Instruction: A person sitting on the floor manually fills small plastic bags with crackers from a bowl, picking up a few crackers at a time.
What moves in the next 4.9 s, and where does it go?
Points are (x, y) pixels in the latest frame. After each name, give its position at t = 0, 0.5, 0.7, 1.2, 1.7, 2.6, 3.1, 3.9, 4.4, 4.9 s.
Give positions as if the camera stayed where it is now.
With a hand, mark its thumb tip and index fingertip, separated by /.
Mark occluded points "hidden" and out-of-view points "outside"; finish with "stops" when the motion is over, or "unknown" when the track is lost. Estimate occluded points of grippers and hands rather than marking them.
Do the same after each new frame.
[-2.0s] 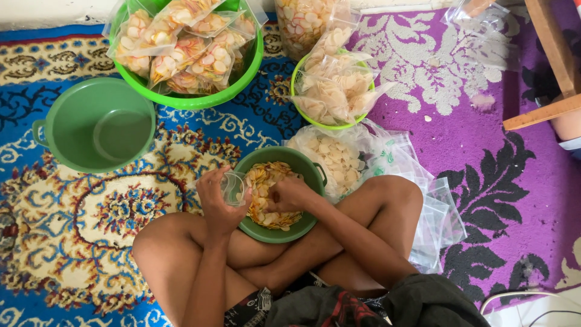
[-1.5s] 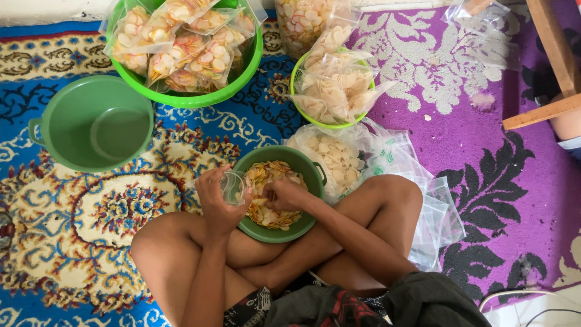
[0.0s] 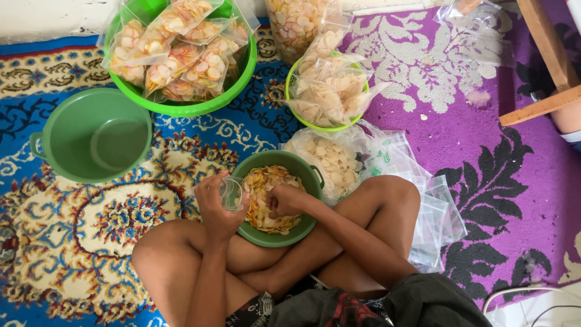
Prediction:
handful of yellow crackers: hidden hidden hidden hidden (275, 187) (258, 180) (255, 189) (252, 193) (252, 193) hidden
left hand: (252, 191)/(228, 171) (252, 191)/(229, 170) (251, 190)/(230, 169) (252, 191)/(229, 171) (249, 191)/(228, 171) (259, 198)/(238, 170) (255, 197)/(231, 168) (260, 198)/(240, 169) stops
right hand: (272, 219)/(272, 210) (267, 221)/(268, 210) (266, 222)/(267, 206) (271, 221)/(270, 203) (274, 198)/(272, 187) (255, 185)/(254, 175) (255, 192)/(249, 188) (248, 200)/(255, 187) (246, 199)/(249, 191) (257, 193)/(252, 193)

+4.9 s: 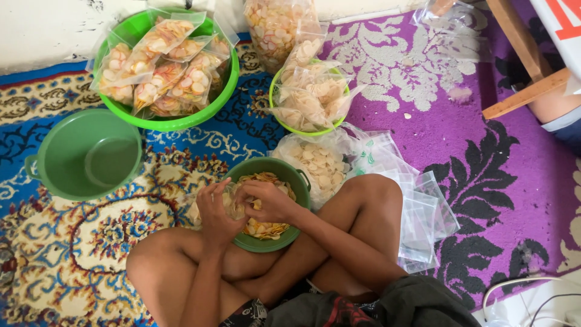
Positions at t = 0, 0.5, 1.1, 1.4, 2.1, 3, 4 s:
small clear plastic bag: (231, 203) (228, 202) (217, 202) (217, 201) (217, 200) (215, 201) (225, 203)
left hand: (251, 206)/(229, 179) (250, 206)/(226, 178) (240, 203)/(205, 176) (241, 202)/(206, 176) (239, 200)/(208, 175) (239, 200)/(205, 179) (244, 203)/(213, 176)
right hand: (246, 204)/(240, 203) (238, 203)/(233, 203) (264, 220)/(260, 198) (265, 222)/(262, 210) (262, 228)/(259, 218) (268, 215)/(263, 207) (259, 183)/(257, 178)

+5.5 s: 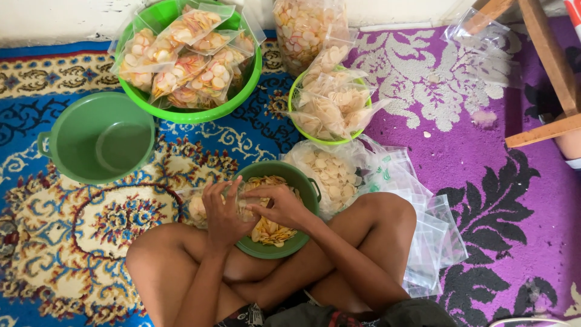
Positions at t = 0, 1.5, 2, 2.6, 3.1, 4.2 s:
handful of yellow crackers: hidden hidden hidden hidden (254, 190) (244, 205)
left hand: (255, 205)/(240, 175) (244, 207)/(208, 180) (247, 204)/(215, 176) (249, 204)/(218, 176) (249, 203)/(219, 175) (251, 206)/(228, 176)
right hand: (251, 205)/(242, 194) (249, 204)/(251, 189) (250, 204)/(253, 188) (253, 200)/(254, 189) (256, 195)/(255, 189) (249, 208)/(241, 198)

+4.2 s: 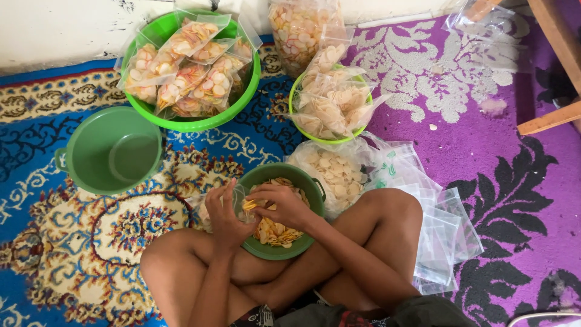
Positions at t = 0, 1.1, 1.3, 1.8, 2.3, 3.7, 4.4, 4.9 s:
small clear plastic bag: (236, 205) (238, 208) (237, 207) (224, 209) (225, 208) (237, 207) (239, 204) (206, 215)
left hand: (258, 207)/(233, 178) (262, 209)/(237, 179) (261, 207)/(231, 180) (250, 206)/(209, 185) (250, 206)/(211, 182) (257, 204)/(233, 174) (258, 204)/(232, 174) (234, 211)/(185, 194)
right hand: (255, 208)/(246, 199) (254, 205)/(256, 204) (270, 191)/(264, 187) (264, 214)/(259, 201) (270, 199)/(268, 191) (251, 200)/(244, 195) (257, 197)/(249, 190) (295, 204)/(298, 202)

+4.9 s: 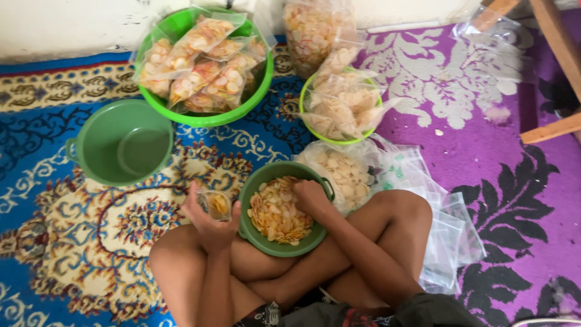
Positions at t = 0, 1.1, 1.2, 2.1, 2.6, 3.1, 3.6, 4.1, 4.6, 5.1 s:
left hand: (243, 203)/(195, 183) (245, 196)/(208, 175) (245, 196)/(208, 175) (245, 195)/(211, 175) stops
right hand: (300, 199)/(303, 197) (281, 206)/(279, 200) (282, 207)/(280, 203) (283, 205)/(281, 202) (286, 209)/(282, 204) (288, 215)/(278, 198) (283, 217)/(279, 208) (282, 204)/(279, 203) (279, 192)/(275, 188) (276, 190)/(274, 186)

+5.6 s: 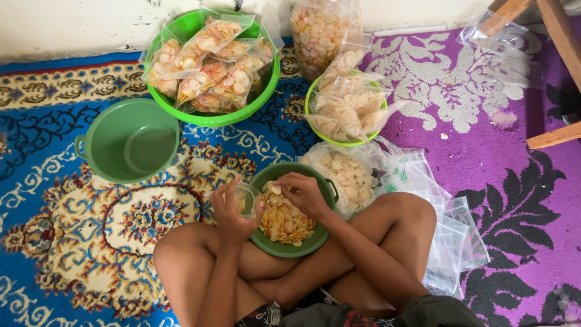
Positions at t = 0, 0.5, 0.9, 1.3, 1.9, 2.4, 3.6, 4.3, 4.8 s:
handful of yellow crackers: (274, 188) (263, 208) (263, 208) (262, 208) hidden hidden hidden hidden hidden
left hand: (264, 200)/(240, 175) (270, 207)/(256, 178) stops
right hand: (281, 186)/(273, 183) (269, 203)/(263, 202) (268, 204)/(260, 201) (269, 204)/(261, 199) (277, 193)/(272, 189) (288, 214)/(284, 199) (292, 222)/(289, 210) (291, 216)/(291, 211) (289, 220)/(287, 212)

